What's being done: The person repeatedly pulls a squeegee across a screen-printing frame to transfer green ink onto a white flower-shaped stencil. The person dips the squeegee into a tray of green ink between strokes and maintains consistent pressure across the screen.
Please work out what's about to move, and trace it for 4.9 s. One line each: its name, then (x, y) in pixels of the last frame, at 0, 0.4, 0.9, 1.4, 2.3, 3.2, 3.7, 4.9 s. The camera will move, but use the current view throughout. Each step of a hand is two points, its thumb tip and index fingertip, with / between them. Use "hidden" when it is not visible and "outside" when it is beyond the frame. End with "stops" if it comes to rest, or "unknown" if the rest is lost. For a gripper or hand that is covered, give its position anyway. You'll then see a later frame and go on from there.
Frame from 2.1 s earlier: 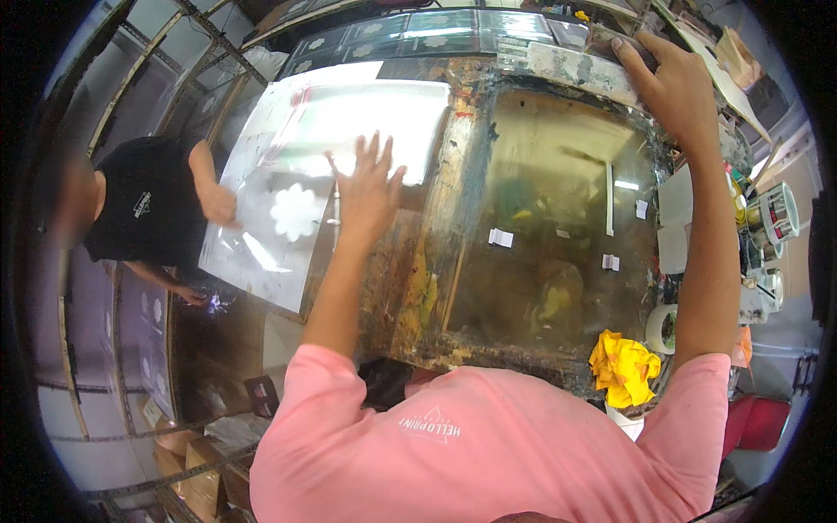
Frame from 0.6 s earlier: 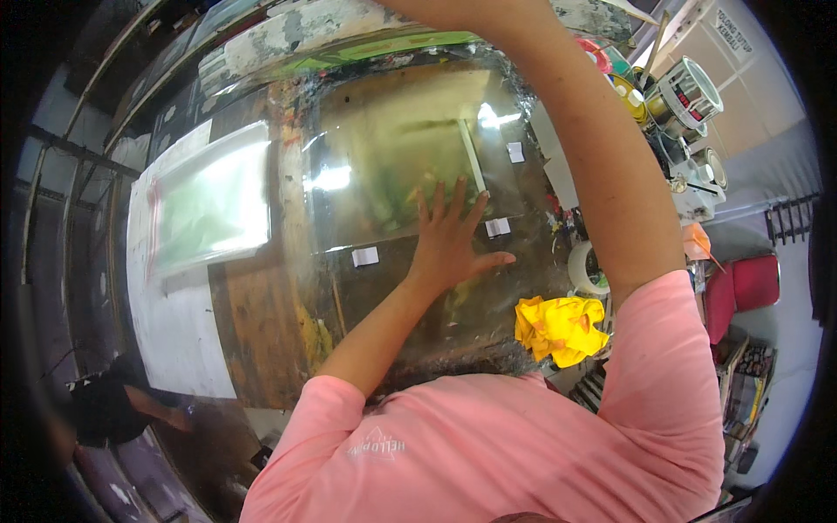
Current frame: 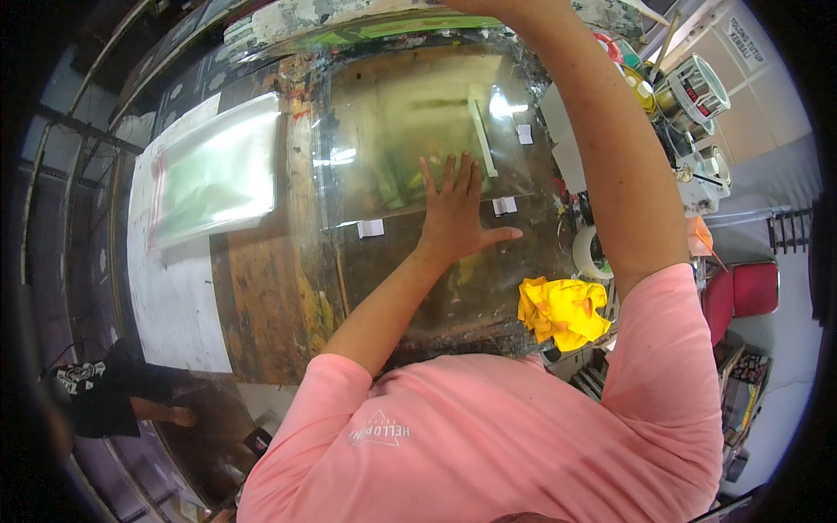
screen-printing frame: (392, 18) (378, 19) (428, 116) (428, 130) (428, 126) (380, 12) stops
wooden squeegee: hidden hidden (450, 158) (444, 173) (450, 179) (424, 64) outside outside
clear plastic sheet: (421, 144) (420, 144) hidden hidden hidden (426, 135) (278, 160) (175, 436)
left hand: (517, 236)/(472, 162) (515, 233)/(478, 165) (392, 215)/(348, 176) (400, 251)/(346, 207) (397, 244)/(339, 202) (406, 197)/(357, 165) (224, 226)/(196, 207) (251, 158)/(256, 171)
right hand: outside outside (423, 171)/(444, 143) (427, 189)/(434, 169) (424, 185)/(442, 167) outside outside outside

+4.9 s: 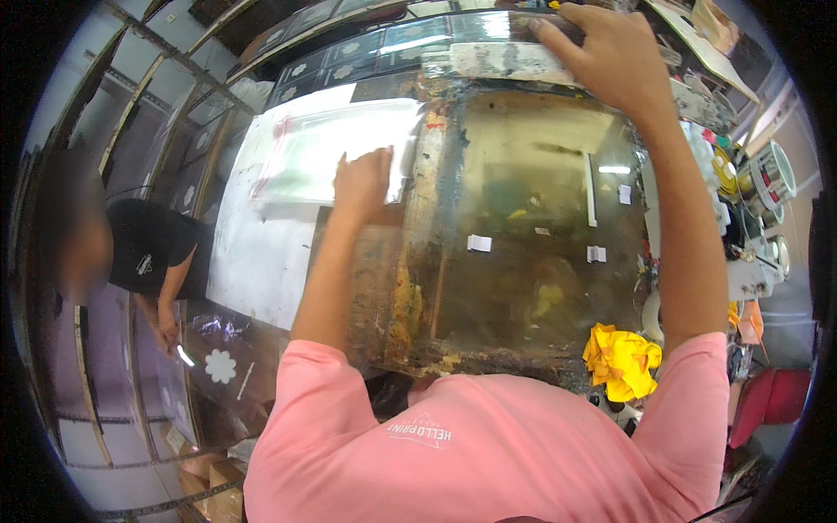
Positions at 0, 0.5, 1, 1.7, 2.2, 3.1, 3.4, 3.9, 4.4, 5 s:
screen-printing frame: (536, 60) (544, 66) (537, 73) (550, 160) (546, 171) (548, 172) (555, 156) (538, 69) (542, 60) (521, 67)
wooden squeegee: (565, 29) hidden hidden (554, 187) (550, 219) (557, 213) (566, 170) (566, 100) (558, 26) (560, 32)
clear plastic sheet: (340, 154) (525, 178) (534, 185) (539, 246) (539, 246) (539, 246) (539, 246) (547, 177) (481, 158) (281, 223)
left hand: (388, 149)/(385, 162) (578, 276)/(561, 205) (593, 289)/(578, 218) (503, 224)/(469, 186) (495, 273)/(462, 223) (495, 269)/(455, 216) (496, 203)/(447, 163) (510, 254)/(468, 204) (393, 187)/(371, 160) (339, 202)/(317, 181)
right hand: (536, 25)/(579, 42) (536, 22)/(571, 36) (536, 1)/(573, 13) (540, 191)/(558, 178) (534, 228)/(539, 208) (536, 214)/(552, 199) (550, 170)/(572, 158) (546, 26)/(578, 36) (549, 25)/(585, 37) (557, 33)/(576, 22)

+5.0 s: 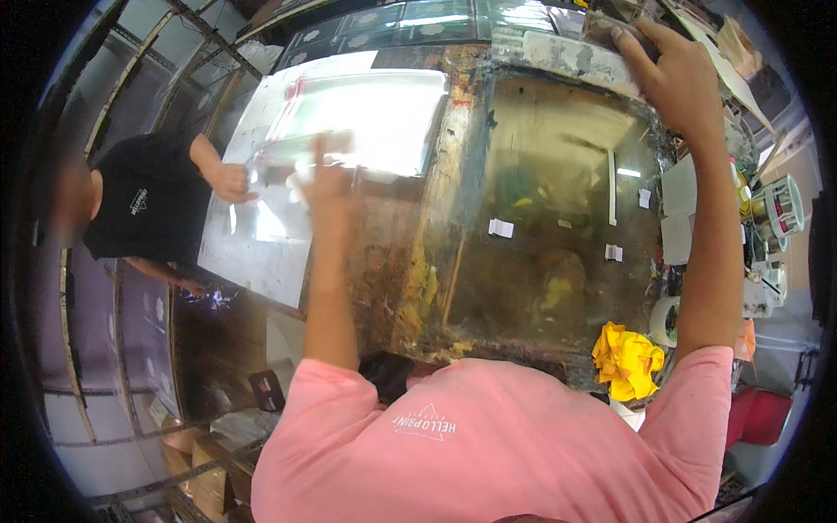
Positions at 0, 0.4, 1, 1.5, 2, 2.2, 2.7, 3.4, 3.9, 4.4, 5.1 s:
screen-printing frame: (575, 58) (585, 54) (601, 72) (592, 71) (587, 74) (581, 76) (591, 85) (575, 165) (573, 167) (579, 164) (616, 84)
wooden squeegee: (620, 33) (619, 31) hidden hidden hidden hidden hidden (575, 239) (568, 94) (575, 210) (620, 47)
clear plastic sheet: (301, 186) (246, 312) (246, 312) hidden hidden hidden hidden hidden hidden hidden hidden
clear plastic sheet: hidden (358, 119) (535, 163) (557, 176) (562, 178) (561, 178) (559, 175) hidden hidden hidden (568, 173)
left hand: (355, 170)/(332, 146) (399, 155)/(386, 138) (578, 246)/(559, 190) (608, 285)/(604, 213) (611, 285)/(608, 213) (610, 284)/(607, 215) (584, 222)/(551, 171) (507, 257)/(478, 205) (507, 262)/(476, 198) (509, 251)/(476, 192) (517, 244)/(482, 187)
right hand: (620, 34)/(634, 27) (621, 31)/(650, 54) (612, 31)/(633, 43) (612, 6)/(635, 26) (615, 18)/(639, 38) (615, 22)/(638, 40) (615, 37)/(640, 50) (554, 248)/(565, 228) (554, 96)/(563, 94) (554, 210)/(572, 198) (612, 39)/(634, 59)

